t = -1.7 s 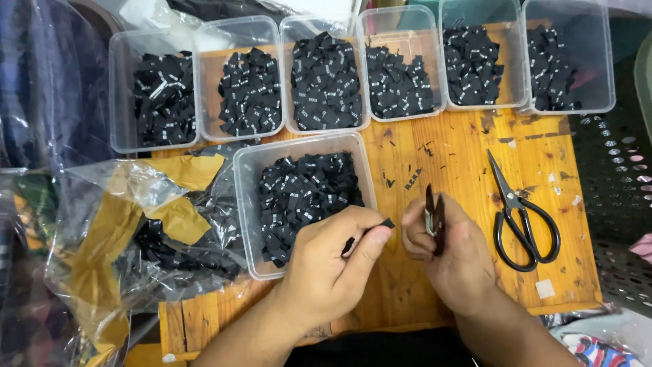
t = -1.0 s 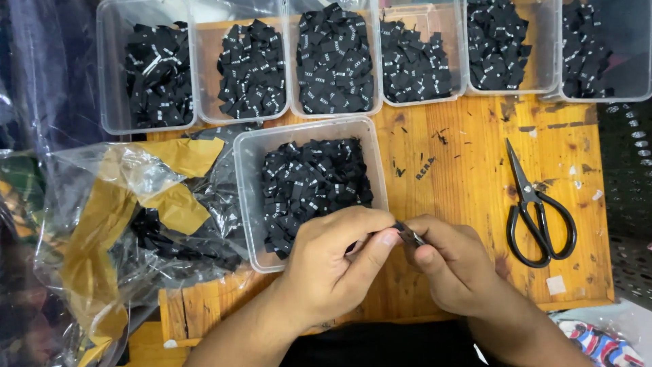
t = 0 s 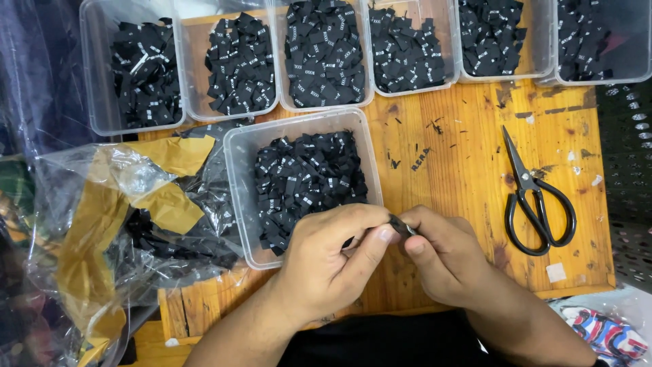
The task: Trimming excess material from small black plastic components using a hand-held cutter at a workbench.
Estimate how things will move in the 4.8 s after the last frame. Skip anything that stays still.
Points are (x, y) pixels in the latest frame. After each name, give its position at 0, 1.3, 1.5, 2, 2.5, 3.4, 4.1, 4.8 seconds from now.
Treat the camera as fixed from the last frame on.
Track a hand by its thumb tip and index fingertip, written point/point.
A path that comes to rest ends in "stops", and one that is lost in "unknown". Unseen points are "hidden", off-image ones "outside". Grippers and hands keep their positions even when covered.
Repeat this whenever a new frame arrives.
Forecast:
small black thread snips: (404, 228) (405, 226) (405, 225) (405, 224) (447, 220) (442, 207) (466, 194) (430, 242)
small black label: (392, 220) (392, 220) (392, 221) (392, 222) (400, 236) (393, 216) hidden hidden
bunch of small black labels: (348, 243) (348, 242) (348, 242) (349, 242) (344, 240) (335, 236) (331, 239) (327, 243)
left hand: (387, 228)/(391, 233) (387, 230)/(392, 232) (387, 230)/(392, 232) (387, 228)/(392, 233) (405, 247)/(387, 246) (389, 226)/(383, 220) (129, 114)/(130, 105) (308, 211)/(365, 200)
right hand: (409, 245)/(394, 244) (409, 242)/(398, 243) (409, 242)/(398, 243) (412, 237)/(402, 243) (416, 231)/(406, 224) (413, 213)/(407, 218) (458, 200)/(433, 175) (391, 244)/(395, 226)

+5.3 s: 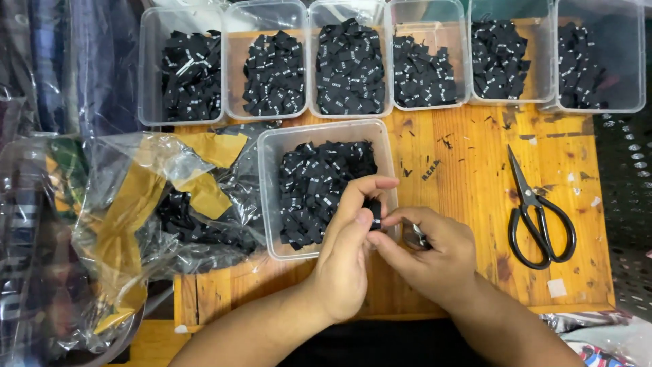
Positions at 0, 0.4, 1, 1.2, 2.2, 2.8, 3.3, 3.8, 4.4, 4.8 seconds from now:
small black thread snips: (421, 236) (453, 224) (457, 232) (464, 223) (456, 217) (446, 220) (410, 236) stops
small black label: (375, 218) (412, 202) (391, 209) (395, 213) (401, 224) (402, 221) (390, 227) (395, 229) stops
bunch of small black labels: (369, 208) (354, 219) (356, 229) (361, 232) hidden hidden hidden hidden hidden hidden
left hand: (367, 213)/(393, 187) (394, 218)/(391, 198) (394, 214)/(410, 208) (394, 217)/(416, 214) (396, 225)/(397, 240) (397, 222)/(398, 234) (386, 228)/(394, 229) (391, 231)/(402, 226) (394, 231)/(402, 230) (394, 232)/(396, 238)
right hand: (370, 238)/(387, 223) (405, 217)/(416, 217) (411, 226)/(418, 217) (419, 219)/(424, 209) (423, 228)/(415, 223) (416, 226)/(409, 217) (417, 249)/(399, 240) (414, 252)/(396, 238) (413, 251)/(397, 243) (410, 248)/(398, 246)

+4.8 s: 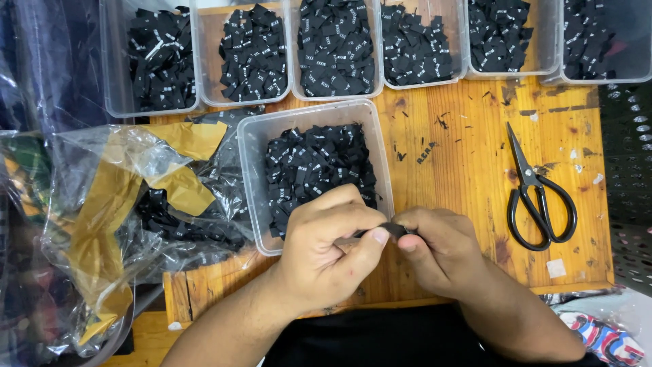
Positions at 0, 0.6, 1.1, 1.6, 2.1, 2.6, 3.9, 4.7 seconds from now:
small black thread snips: (398, 230) (404, 221) (435, 219) (452, 199) (448, 197) (443, 199) (420, 223) (416, 233)
small black label: (385, 226) (387, 218) (400, 229) (407, 215) (406, 215) hidden hidden hidden
left hand: (383, 228)/(386, 233) (385, 224)/(389, 230) (402, 240)/(389, 251) (404, 233)/(394, 217) (400, 223)/(393, 219) (210, 115)/(208, 116) (341, 213)/(382, 172) (366, 231)/(405, 193)
right hand: (402, 242)/(390, 238) (413, 235)/(395, 230) (416, 231)/(404, 215) (425, 205)/(419, 216) (422, 205)/(416, 213) (429, 213)/(414, 191) (381, 226)/(383, 206) (379, 235)/(381, 230)

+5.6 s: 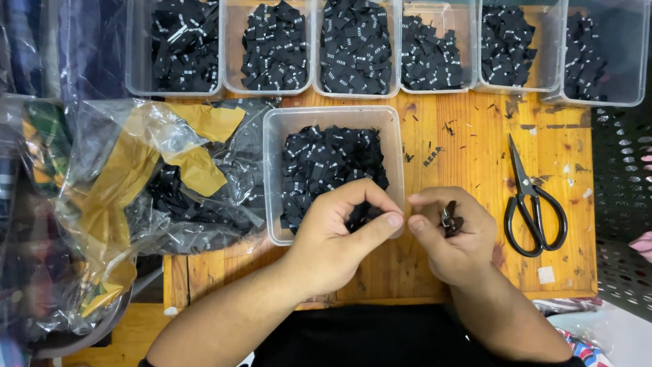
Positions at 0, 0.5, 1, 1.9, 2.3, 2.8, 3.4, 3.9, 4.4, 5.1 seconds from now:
small black thread snips: (449, 220) (450, 224) (456, 223) (439, 228) (438, 227) (431, 226) (426, 224) (436, 212) (428, 206) (409, 209)
small black label: hidden (389, 222) (412, 218) (409, 215) (410, 217) (408, 217) (409, 217) (404, 215) (391, 204) (389, 199)
left hand: (399, 216)/(398, 222) (412, 228)/(419, 220) (406, 222)/(409, 218) (401, 217)/(402, 215) (403, 220)/(407, 216) (401, 221)/(406, 216) (400, 222)/(405, 218) (397, 217)/(403, 215) (382, 204)/(385, 205) (384, 204)/(390, 198)
right hand: (410, 218)/(413, 201) (411, 224)/(408, 219) (420, 219)/(418, 213) (415, 231)/(408, 219) (409, 228)/(407, 221) (404, 230)/(400, 217) (404, 230)/(399, 215) (433, 229)/(404, 214) (435, 221)/(403, 208) (412, 224)/(393, 200)

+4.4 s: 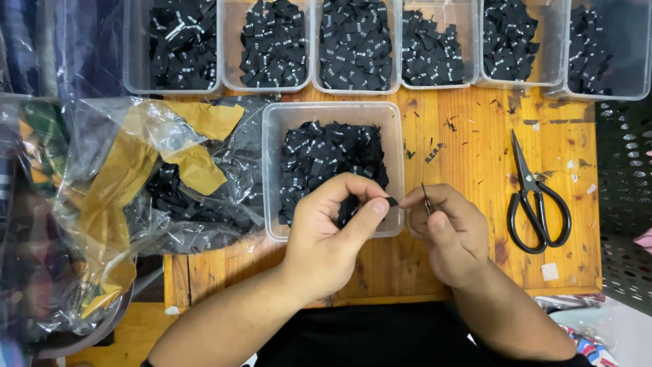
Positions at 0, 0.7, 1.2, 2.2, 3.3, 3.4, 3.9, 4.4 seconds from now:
small black thread snips: (428, 203) (409, 206) (415, 215) (415, 217) (416, 218) (415, 218) (434, 200) (454, 212)
small black label: (390, 202) (388, 197) (395, 206) (395, 208) (397, 209) (397, 210) (396, 207) (408, 215)
bunch of small black labels: (346, 211) (344, 211) (350, 222) (348, 223) (349, 225) (349, 225) (350, 224) (361, 231)
left hand: (381, 201)/(384, 203) (383, 201)/(389, 195) (390, 210)/(393, 204) (389, 212)/(393, 207) (394, 214)/(396, 209) (394, 214)/(396, 209) (390, 210)/(399, 202) (406, 231)/(408, 206)
right hand: (435, 218)/(403, 205) (411, 221)/(392, 197) (409, 228)/(394, 206) (408, 230)/(392, 213) (409, 229)/(396, 215) (409, 229)/(396, 214) (436, 216)/(413, 204) (422, 214)/(419, 220)

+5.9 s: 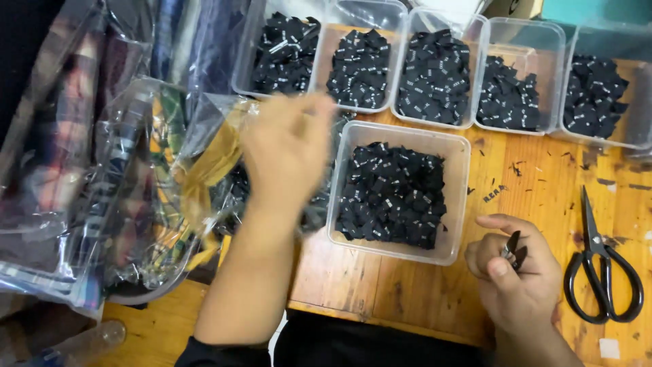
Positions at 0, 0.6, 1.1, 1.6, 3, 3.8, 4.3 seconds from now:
small black thread snips: (511, 252) (512, 256) (495, 261) (486, 264) (529, 257) (528, 257) (521, 258)
left hand: (327, 103)/(330, 104) (350, 141)/(359, 94) (436, 235)/(468, 188) (450, 239)/(472, 195) (464, 244)/(468, 245) (465, 249)/(468, 254) (456, 250)/(460, 248)
right hand: (495, 261)/(481, 222) (488, 259)/(485, 223) (458, 251)/(454, 234) (439, 256)/(448, 251) (490, 249)/(484, 248) (491, 249)/(484, 249) (487, 253)/(481, 247)

